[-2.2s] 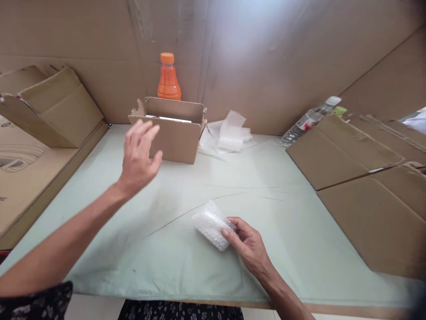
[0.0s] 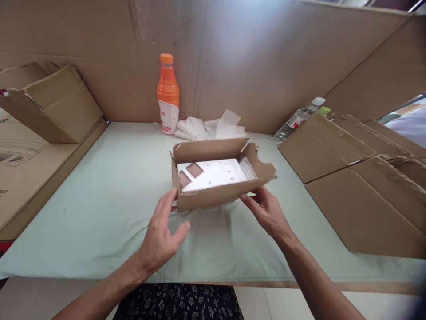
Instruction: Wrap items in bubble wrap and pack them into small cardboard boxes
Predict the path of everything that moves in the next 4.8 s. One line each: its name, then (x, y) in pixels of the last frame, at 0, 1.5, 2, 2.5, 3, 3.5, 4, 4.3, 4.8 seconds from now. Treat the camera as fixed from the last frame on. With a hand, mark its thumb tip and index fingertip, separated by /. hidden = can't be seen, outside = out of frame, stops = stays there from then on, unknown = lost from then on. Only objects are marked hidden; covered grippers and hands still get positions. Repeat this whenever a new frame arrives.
cardboard box with white carton: (218, 178) outside hidden hidden hidden hidden (55, 153) stops
cardboard box with red snack packets: (369, 209) (369, 209) (369, 209) (369, 209) (369, 209) (325, 220) (228, 216) (168, 138) (164, 122)
left hand: (180, 216)/(176, 191) (5, 185)/outside unknown
right hand: (237, 189)/(238, 184) (178, 188)/(177, 183) (180, 190)/(178, 186) (174, 208)/(169, 203) (343, 195)/(364, 177) (350, 254)/(331, 247) (253, 246)/(247, 239) (196, 161)/(197, 148) (201, 150)/(196, 144)

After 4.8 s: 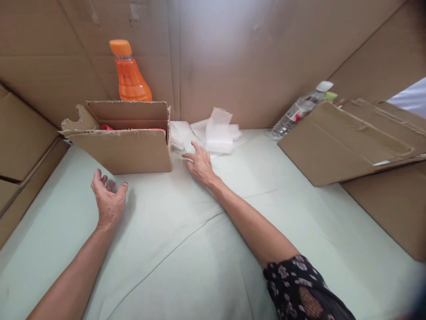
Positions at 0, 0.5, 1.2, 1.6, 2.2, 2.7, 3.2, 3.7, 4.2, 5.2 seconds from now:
large bubble wrap sheet: hidden hidden (205, 124) (216, 137) (215, 139) (225, 191) (193, 304) (180, 263) (167, 284) (201, 270)
left hand: (124, 180)/(100, 169) (123, 181)/(101, 167) (121, 181)/(105, 167) (123, 182)/(103, 167) (127, 178)/(112, 165) (191, 227)/(162, 189) (160, 293)/(167, 266) (134, 255)/(136, 225) (138, 295)/(126, 245) (169, 272)/(180, 259)
right hand: (189, 162)/(183, 156) (253, 164)/(248, 159) (219, 116)/(221, 118) (199, 171)/(197, 157) (193, 152)/(193, 141) (228, 194)/(217, 193) (215, 225)/(208, 221) (220, 223)/(218, 207) (207, 256)/(197, 244) (233, 286)/(242, 254)

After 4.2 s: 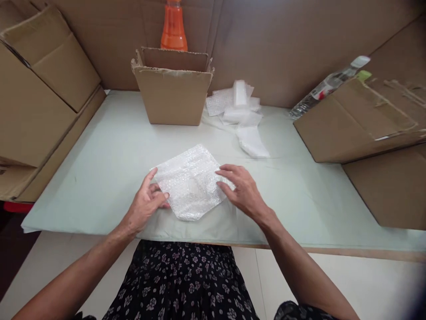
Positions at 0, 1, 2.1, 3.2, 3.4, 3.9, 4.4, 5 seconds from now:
large bubble wrap sheet: (191, 182) (213, 183) (193, 190) (182, 180) (182, 185) (177, 183) (183, 192) (216, 183)
left hand: (169, 190)/(157, 169) (187, 189)/(196, 184) (190, 160)/(198, 158) (179, 197)/(180, 180) (177, 207)/(185, 193) (169, 185)/(171, 175) (177, 186)/(168, 165) (165, 86)/(172, 72)
right hand: (217, 182)/(211, 175) (232, 203)/(244, 184) (227, 219)/(221, 211) (201, 203)/(191, 199) (199, 200)/(188, 197) (190, 194)/(183, 185) (189, 201)/(186, 191) (224, 189)/(221, 184)

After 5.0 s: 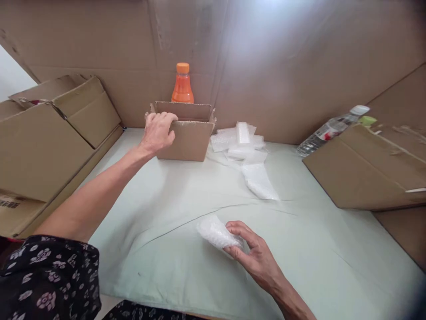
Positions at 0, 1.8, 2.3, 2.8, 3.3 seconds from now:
cardboard box with red snack packets: (183, 133) (164, 204) (201, 196) (111, 138) (106, 120)
large bubble wrap sheet: (218, 234) (160, 217) (204, 207) hidden hidden
left hand: (171, 132)/(178, 121) (100, 233)/(74, 215) (165, 247)/(157, 211) (134, 180)/(119, 161) (132, 157)/(124, 147)
right hand: (227, 242)/(224, 235) (202, 205)/(189, 192) (227, 213)/(229, 210) (135, 170)/(139, 150) (129, 151)/(136, 142)

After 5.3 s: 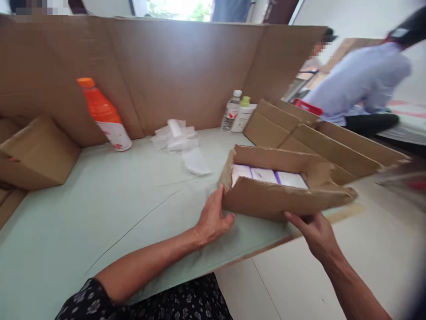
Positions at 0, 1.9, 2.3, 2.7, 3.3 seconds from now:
narrow bubble wrap strip: (196, 162) (178, 212) (159, 211) (142, 210) (144, 211)
cardboard box with purple-white packs: (280, 185) (116, 151) stops
left hand: (229, 218)/(220, 186) (155, 213)/(167, 200) (131, 212)/(133, 211) (95, 232)/(111, 220) (89, 190)/(82, 177)
right hand: (285, 213)/(291, 210) (190, 191)/(184, 194) (178, 198)/(175, 192) (165, 213)/(161, 209) (171, 173)/(170, 163)

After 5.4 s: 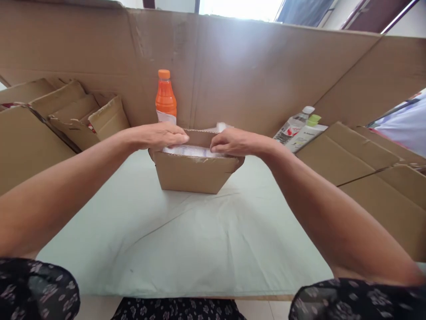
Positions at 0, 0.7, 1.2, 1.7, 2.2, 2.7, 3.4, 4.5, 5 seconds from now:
narrow bubble wrap strip: (193, 152) (183, 167) (18, 167) (18, 167) hidden hidden hidden hidden hidden
cardboard box with purple-white packs: (195, 166) (202, 173) (77, 172) stops
cardboard box with red and beige packets: (389, 200) (389, 200) (389, 200) (389, 200) (389, 200) outside (251, 212) (169, 135) (168, 136)
left hand: (183, 137)/(181, 134) (166, 234)/(151, 200) (80, 224)/(34, 216) (89, 217)/(59, 206) (186, 243)/(193, 229) (220, 288)/(234, 276) (183, 241)/(178, 211) (152, 162)/(147, 151) (153, 162)/(140, 151)
right hand: (218, 150)/(216, 157) (213, 186)/(217, 180) (104, 199)/(99, 175) (129, 206)/(123, 195) (223, 210)/(221, 200) (417, 198)/outside (293, 253)/(291, 243) (189, 167)/(190, 156) (218, 144)/(218, 138)

